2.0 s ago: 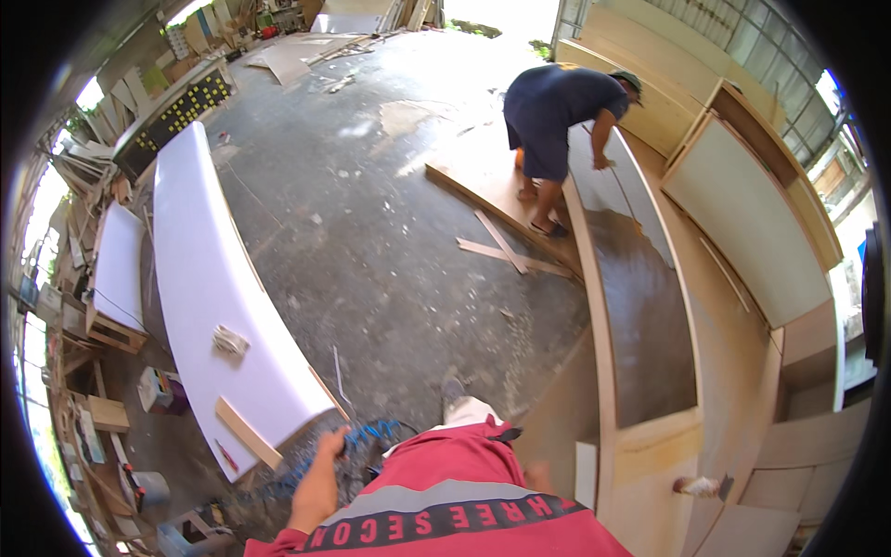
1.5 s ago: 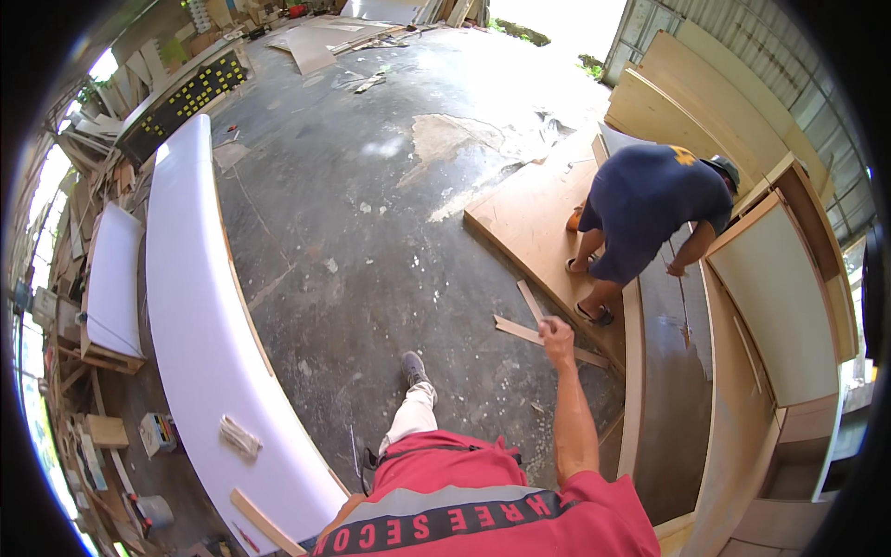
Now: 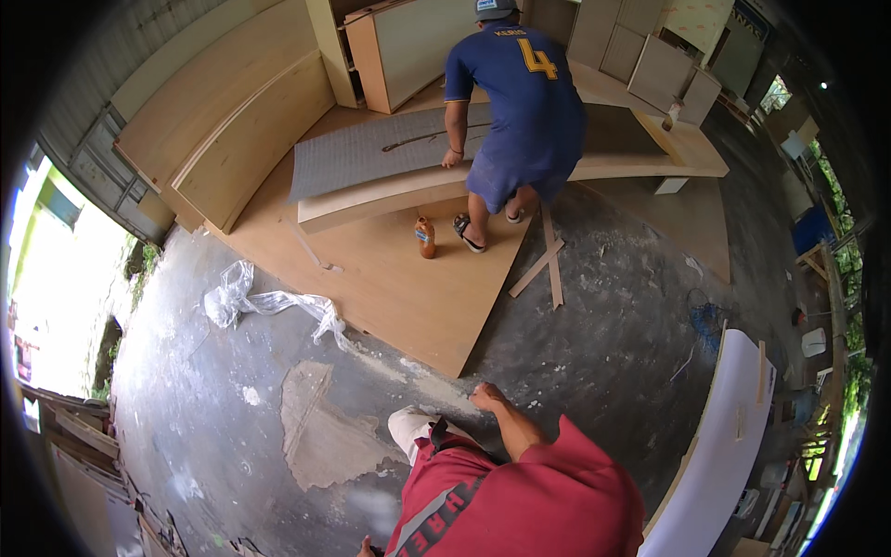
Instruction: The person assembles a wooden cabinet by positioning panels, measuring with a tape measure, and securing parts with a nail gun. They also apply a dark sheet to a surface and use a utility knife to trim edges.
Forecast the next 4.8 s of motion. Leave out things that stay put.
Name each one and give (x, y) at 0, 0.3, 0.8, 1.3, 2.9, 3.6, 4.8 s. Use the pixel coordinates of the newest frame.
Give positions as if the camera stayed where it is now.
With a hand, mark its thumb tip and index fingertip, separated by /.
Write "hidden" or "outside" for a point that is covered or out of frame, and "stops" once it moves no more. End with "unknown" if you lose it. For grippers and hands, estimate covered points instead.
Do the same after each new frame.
black tape measure with strap: hidden (304, 507) (274, 491) (250, 515) hidden outside hidden
left hand: (364, 518)/(375, 529) (297, 483)/(306, 497) (269, 474)/(276, 487) (240, 497)/(250, 508) outside outside unknown
right hand: (471, 397)/(476, 395) (436, 396)/(444, 397) (343, 346)/(350, 346) (338, 418)/(350, 418) outside outside unknown

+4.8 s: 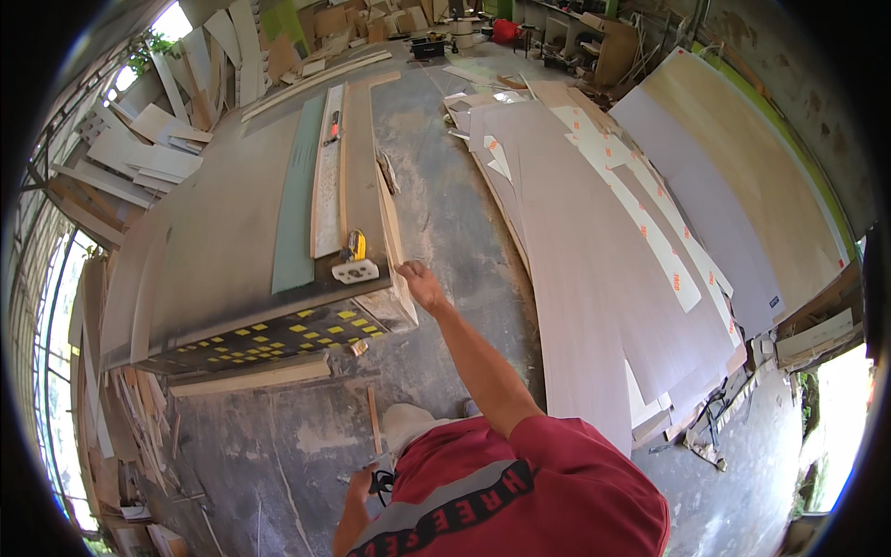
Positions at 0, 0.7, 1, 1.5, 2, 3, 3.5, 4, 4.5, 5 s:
yellow laminate edge trimmer with white head: (355, 256) (363, 265) (417, 304) outside outside outside outside outside hidden hidden
black tape measure with strap: hidden (308, 379) (313, 364) (390, 363) (532, 473) outside outside hidden hidden hidden
left hand: (375, 463)/(375, 474) (322, 366)/(317, 377) (332, 357)/(321, 363) (409, 378)/(398, 368) (529, 487)/(529, 469) outside outside unknown
right hand: (400, 269)/(406, 267) (358, 270)/(378, 260) (415, 303)/(429, 307) outside outside outside outside outside unknown

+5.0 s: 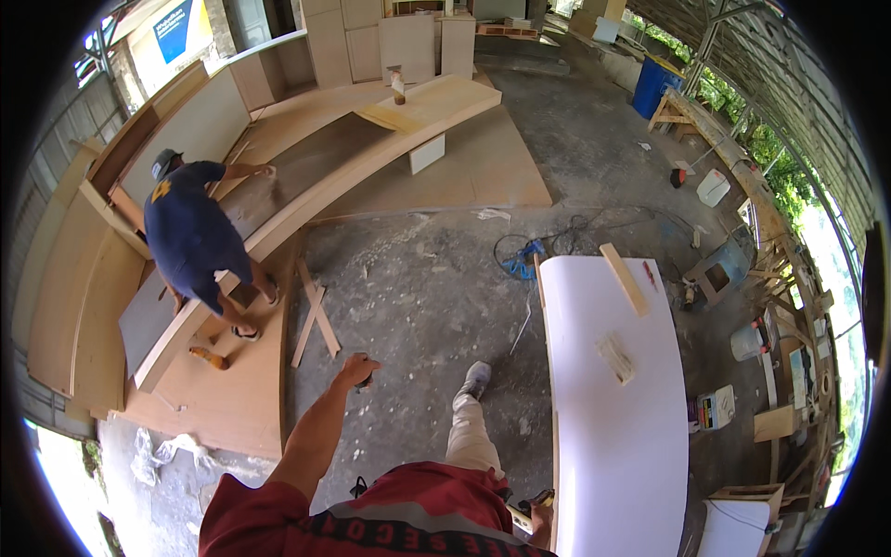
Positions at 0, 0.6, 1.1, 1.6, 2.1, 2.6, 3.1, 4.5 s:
yellow laminate edge trimmer with white head: (533, 508) (574, 284) (579, 219) (580, 127) (541, 90) (496, 71) (455, 76) (454, 78)
black tape measure with strap: (363, 380) (371, 331) (447, 151) (483, 120) (484, 110) hidden hidden (448, 85)
left hand: (379, 367)/(372, 373) (386, 320)/(381, 325) (454, 147)/(449, 151) (486, 117)/(484, 119) (483, 108)/(483, 110) (466, 80)/(456, 80) (450, 88)/(438, 84) (451, 87)/(440, 83)
right hand: (528, 498)/(531, 506) (570, 277)/(572, 285) (589, 214)/(581, 216) (585, 122)/(581, 125) (548, 87)/(544, 88) (495, 67)/(496, 72) (453, 74)/(454, 76) (452, 76)/(453, 80)

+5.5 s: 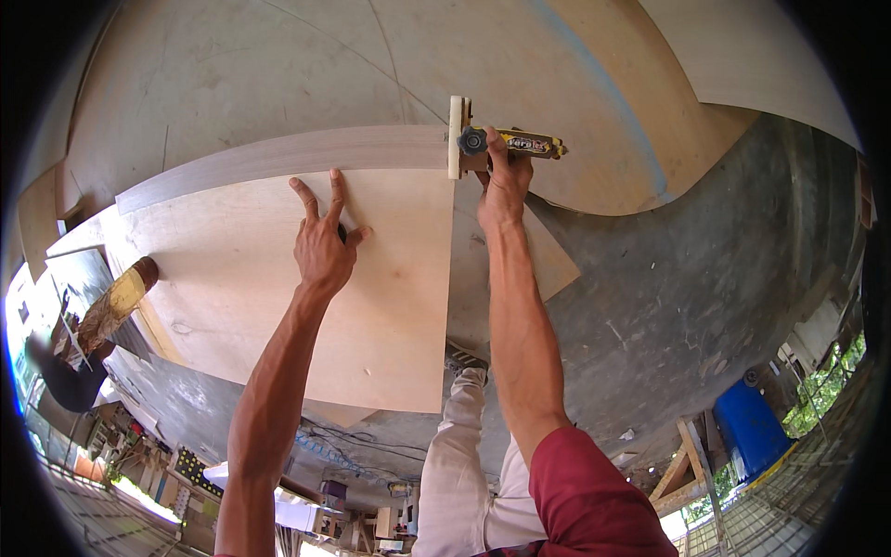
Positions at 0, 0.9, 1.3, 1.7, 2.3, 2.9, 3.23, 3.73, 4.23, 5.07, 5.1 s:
yellow laminate edge trimmer with white head: (505, 142) (505, 137) (498, 226) (530, 259) (533, 174) (663, 263) (694, 185) outside (165, 90) (122, 179) (122, 179)
black tape measure with strap: (341, 233) (338, 232) (338, 233) (335, 232) (335, 238) (342, 234) (343, 235) (232, 261) (196, 256) stops
left hand: (365, 230)/(337, 169) (364, 227)/(335, 168) (364, 226)/(334, 168) (360, 227)/(332, 169) (361, 236)/(331, 177) (365, 239)/(336, 175) (381, 247)/(355, 186) (235, 238)/(222, 266) (193, 240)/(190, 268) stops
right hand: (492, 134)/(499, 134) (484, 124)/(488, 120) (477, 219)/(482, 213) (518, 266)/(517, 232) (536, 188)/(515, 162) (662, 253)/(653, 253) (695, 165)/(685, 173) outside (155, 85)/(163, 93) (114, 191)/(127, 183) (115, 191)/(127, 183)

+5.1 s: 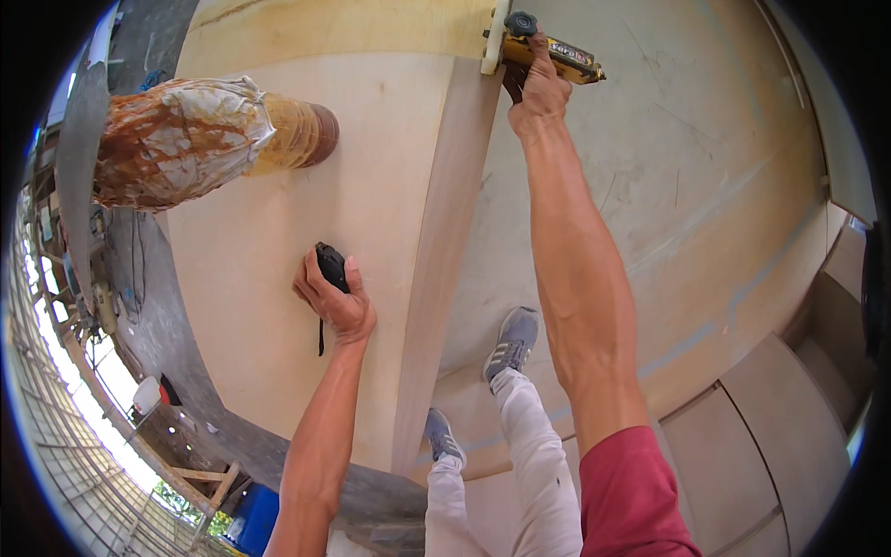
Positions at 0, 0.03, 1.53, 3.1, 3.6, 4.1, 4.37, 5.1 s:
yellow laminate edge trimmer with white head: (542, 50) (542, 53) (486, 290) (445, 420) (429, 449) (453, 459) (479, 460) (493, 464)
black tape measure with strap: (331, 266) (332, 267) (330, 245) hidden hidden hidden (354, 315) (354, 315)
right hand: (532, 31)/(528, 42) (531, 36)/(526, 45) (472, 290)/(474, 268) (424, 423)/(444, 409) (410, 453)/(429, 437) (448, 457)/(460, 448) (472, 459)/(482, 450) (492, 459)/(494, 454)

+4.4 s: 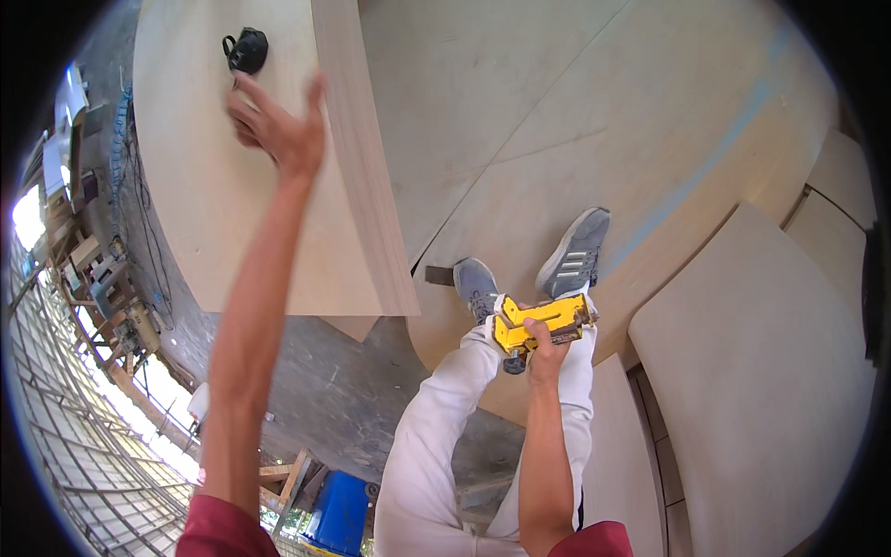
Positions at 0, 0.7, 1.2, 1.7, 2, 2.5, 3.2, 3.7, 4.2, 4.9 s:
yellow laminate edge trimmer with white head: (543, 324) (570, 333) (518, 286) outside outside outside outside outside outside hidden
left hand: (331, 86)/(249, 78) (400, 194)/(346, 154) (332, 86)/(324, 59) outside outside unknown
right hand: (531, 322)/(544, 308) (566, 321)/(570, 317) (546, 273)/(524, 265) outside unknown

